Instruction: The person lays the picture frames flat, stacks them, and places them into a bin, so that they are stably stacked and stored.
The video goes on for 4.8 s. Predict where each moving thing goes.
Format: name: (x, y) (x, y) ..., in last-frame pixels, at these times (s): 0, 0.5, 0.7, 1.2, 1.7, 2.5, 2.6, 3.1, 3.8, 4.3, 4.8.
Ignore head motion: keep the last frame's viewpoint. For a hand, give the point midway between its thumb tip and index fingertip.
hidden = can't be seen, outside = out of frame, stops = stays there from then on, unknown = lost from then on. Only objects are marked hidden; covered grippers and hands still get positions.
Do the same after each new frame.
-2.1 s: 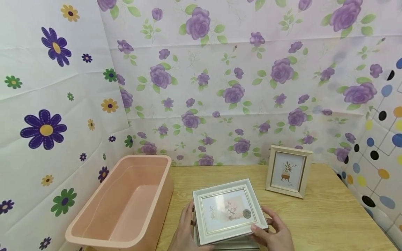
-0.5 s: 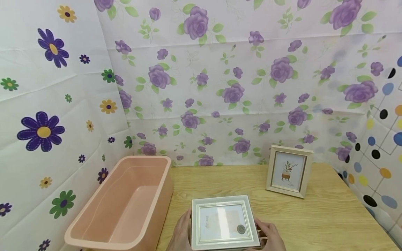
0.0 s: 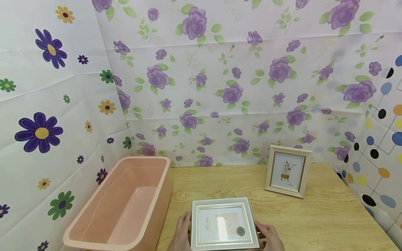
beige picture frame with plant print: (288, 172) (288, 172) (288, 172) (288, 172) (288, 172) (287, 172) (287, 171) (282, 167) (275, 169) (265, 181) (249, 201)
left hand: (197, 225) (197, 223) (196, 222) (198, 225) (199, 227) (199, 227) (199, 227) (199, 227) (199, 227) (199, 225) (196, 209)

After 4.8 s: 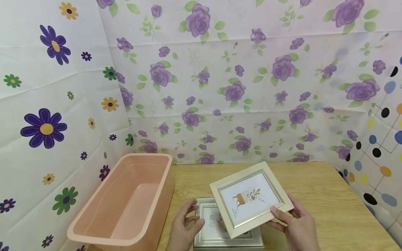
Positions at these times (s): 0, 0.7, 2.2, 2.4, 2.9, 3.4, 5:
beige picture frame with plant print: (251, 199) (243, 208) (230, 214) (229, 215) (228, 218) stops
left hand: (198, 206) (206, 206) (204, 218) stops
right hand: (272, 197) (266, 204) (252, 219) (250, 222) (249, 227) (249, 228) (255, 225)

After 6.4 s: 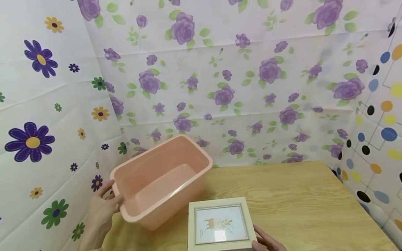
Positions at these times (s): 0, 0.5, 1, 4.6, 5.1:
pink plastic bin: (161, 181) (193, 173) (209, 169) (208, 176) (208, 176)
left hand: (119, 184) (151, 166) (170, 159) (188, 213) (189, 216)
right hand: (249, 228) (249, 229) (249, 230) (250, 214) (251, 216)

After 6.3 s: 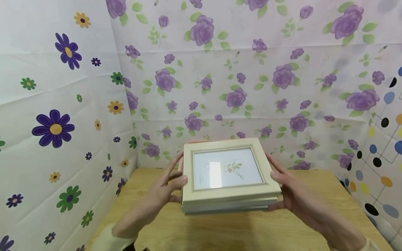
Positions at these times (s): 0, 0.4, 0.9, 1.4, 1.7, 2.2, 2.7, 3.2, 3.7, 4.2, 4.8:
white picture frame with flower print: (229, 205) (223, 171) (221, 164) (220, 166) (220, 167) (219, 167) (219, 169) (219, 168) hidden hidden hidden
beige picture frame with plant print: (228, 169) (222, 144) (220, 142) (220, 149) (220, 151) (219, 153) (219, 157) (219, 158) (220, 162) stops
gray picture frame: (227, 211) (222, 178) (220, 172) (220, 173) (220, 173) (219, 174) (219, 174) (219, 174) hidden hidden hidden
left hand: (183, 163) (187, 140) (192, 139) (197, 149) (200, 159) (201, 159) unknown
right hand: (265, 160) (250, 138) (242, 138) (239, 145) (237, 150) (235, 157) (236, 158) (233, 160) (232, 163) (235, 162) (237, 162)

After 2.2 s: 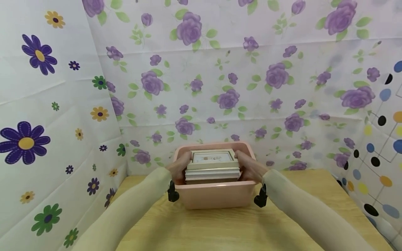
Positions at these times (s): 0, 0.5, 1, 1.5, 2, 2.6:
beige picture frame with plant print: (212, 158) (213, 162) (213, 162) (214, 167) stops

